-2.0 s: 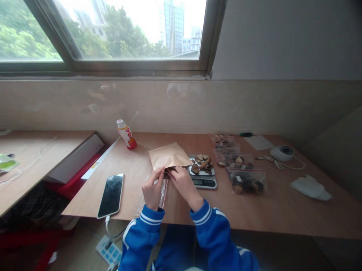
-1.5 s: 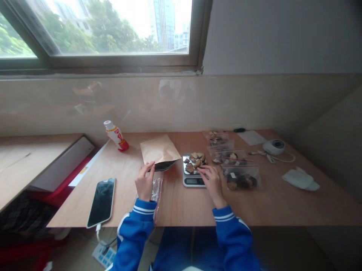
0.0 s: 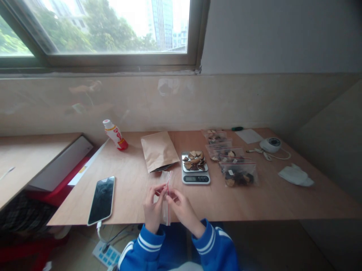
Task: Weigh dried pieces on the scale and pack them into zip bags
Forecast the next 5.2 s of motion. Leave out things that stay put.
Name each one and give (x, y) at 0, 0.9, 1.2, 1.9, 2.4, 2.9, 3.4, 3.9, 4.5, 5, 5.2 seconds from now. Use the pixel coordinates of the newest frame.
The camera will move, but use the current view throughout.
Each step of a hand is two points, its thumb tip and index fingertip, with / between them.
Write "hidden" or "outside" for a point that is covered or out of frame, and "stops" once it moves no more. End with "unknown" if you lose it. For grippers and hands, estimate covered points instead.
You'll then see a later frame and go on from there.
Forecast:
clear zip bag with red seal: (165, 198) (169, 179) (164, 167) (172, 175) (176, 176) (177, 178) (176, 177) (176, 178) (178, 177) (176, 179) (176, 175)
batch of dried brown slices: (194, 160) (194, 160) (194, 160) (193, 160) (193, 159) (179, 169) (193, 157) (195, 159) (193, 160) (177, 171) (175, 172)
left hand: (165, 190)/(164, 186) (158, 175)/(158, 174) (161, 169)/(161, 171) (159, 170)/(162, 169) (166, 168)/(168, 172) (168, 169)/(170, 171) (164, 170)/(166, 173) (164, 170)/(165, 173) (166, 168)/(168, 171) (163, 169)/(164, 171) (164, 170)/(165, 172)
right hand: (167, 195)/(164, 192) (195, 174)/(191, 169) (197, 166)/(197, 156) (196, 165)/(194, 159) (198, 159)/(198, 159) (176, 173)/(173, 167) (188, 159)/(197, 151) (198, 164)/(196, 160) (190, 165)/(185, 156) (176, 170)/(172, 167) (184, 158)/(183, 151)

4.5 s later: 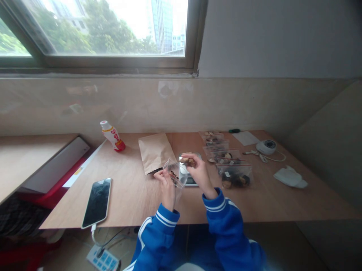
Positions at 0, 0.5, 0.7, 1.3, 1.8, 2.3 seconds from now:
batch of dried brown slices: (189, 162) (174, 173) (172, 174) (172, 175) (172, 176) (167, 177)
left hand: (163, 170)/(165, 173) (160, 171)/(161, 173) (160, 172)/(162, 174) (159, 172)/(161, 174) (159, 173)/(162, 176) (153, 174)/(155, 176)
right hand: (187, 166)/(182, 157) (173, 172)/(169, 168) (181, 160)/(180, 152) (192, 156)/(189, 156) (170, 169)/(167, 161) (179, 158)/(176, 157)

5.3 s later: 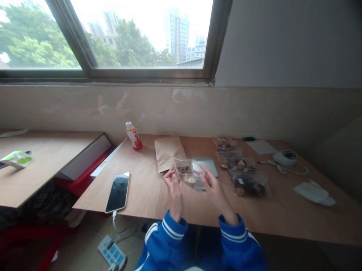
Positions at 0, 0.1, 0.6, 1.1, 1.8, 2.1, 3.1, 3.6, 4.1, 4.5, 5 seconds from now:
clear zip bag with red seal: (189, 175) (196, 174) (207, 181) (210, 188) (203, 182) (204, 180) (205, 178) (202, 177) (199, 180) (201, 181) (197, 181)
batch of dried brown slices: (189, 178) (197, 177) (207, 184) (211, 192) (204, 187) (205, 185) (207, 181) (204, 180) (200, 183) (202, 182) (197, 184)
left hand: (173, 175)/(172, 172) (179, 174)/(173, 169) (193, 178)/(195, 176) (190, 177)/(193, 181) (185, 169)/(188, 172) (187, 169)/(190, 170) (189, 172)/(189, 173) (185, 173)/(185, 173) (179, 174)/(179, 175) stops
right hand: (200, 175)/(198, 165) (211, 172)/(207, 164) (230, 172)/(224, 172) (237, 173)/(229, 173) (225, 169)/(217, 167) (229, 164)/(219, 165) (227, 167)/(223, 166) (224, 168)/(220, 166) (222, 170)/(217, 171) (226, 170)/(220, 173) (212, 172)/(211, 169)

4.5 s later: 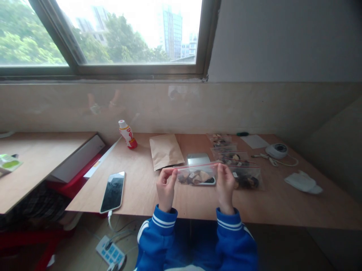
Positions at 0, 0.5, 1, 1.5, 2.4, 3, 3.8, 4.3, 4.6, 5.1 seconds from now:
clear zip bag with red seal: (196, 176) (192, 177) (190, 176) (188, 178) (188, 180) (191, 177) (190, 180) (187, 181) stops
batch of dried brown slices: (197, 178) (192, 180) (190, 179) (188, 181) (188, 185) (191, 180) (190, 181) (187, 184) stops
left hand: (176, 171)/(176, 173) (175, 170)/(176, 171) (174, 167)/(174, 169) (177, 171)/(177, 170) (177, 171)/(176, 171) (181, 172)/(180, 168) (182, 175)/(182, 172) (181, 174)/(181, 175) stops
right hand: (220, 164)/(214, 168) (207, 167)/(206, 164) (205, 166)/(203, 166) (197, 169)/(195, 169) (199, 170)/(198, 170) (200, 170)/(197, 167) (196, 173)/(195, 173) (190, 176)/(189, 175) (192, 174)/(191, 175) (188, 175)/(187, 176)

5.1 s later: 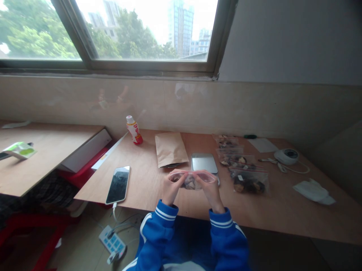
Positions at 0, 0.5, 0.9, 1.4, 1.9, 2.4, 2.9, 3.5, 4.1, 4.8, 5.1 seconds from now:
brown kraft paper pouch: (171, 150) (171, 150) (171, 150) (171, 150) (171, 150) (172, 148) (173, 148) (175, 154) (170, 157) stops
clear zip bag with red seal: (191, 181) (191, 180) (194, 180) (233, 189) (254, 190) (252, 189) (252, 189) (252, 188) (248, 184) (184, 176) (182, 174)
batch of dried brown slices: (191, 184) (191, 183) (194, 183) (233, 195) (253, 195) (250, 193) (250, 193) (249, 192) (244, 186) hidden hidden
left hand: (187, 174)/(188, 174) (189, 173)/(189, 175) (192, 175)/(191, 177) (197, 172)/(203, 178) (180, 174)/(184, 179) (168, 167)/(167, 157) (160, 142)/(165, 138) (161, 143)/(165, 137) (176, 176)/(182, 171) (183, 173)/(187, 174) (185, 175)/(190, 178)
right hand: (193, 174)/(192, 174) (192, 174)/(192, 172) (194, 173)/(194, 177) (242, 177)/(244, 178) (258, 184)/(268, 176) (255, 183)/(253, 177) (255, 184)/(253, 178) (254, 183)/(252, 179) (252, 179)/(248, 177) (186, 178)/(185, 175) (188, 176)/(186, 180)

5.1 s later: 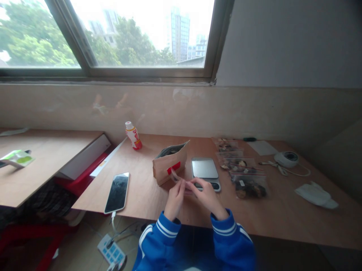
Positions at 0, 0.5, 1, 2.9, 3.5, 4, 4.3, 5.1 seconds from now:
pinch of dried brown slices: hidden hidden hidden hidden (179, 142) (169, 147) (169, 150) hidden
left hand: (185, 182)/(191, 185) (186, 182)/(189, 189) (185, 183)/(186, 187) (182, 181)/(179, 178) (183, 181)/(179, 177) (183, 181)/(179, 175) (183, 181)/(179, 173) (175, 180)/(177, 177)
right hand: (188, 183)/(187, 187) (189, 184)/(187, 186) (187, 187)/(188, 188) (181, 176)/(177, 174) (180, 146)/(180, 141) (170, 149)/(167, 148) (168, 151)/(166, 147) (186, 176)/(178, 177)

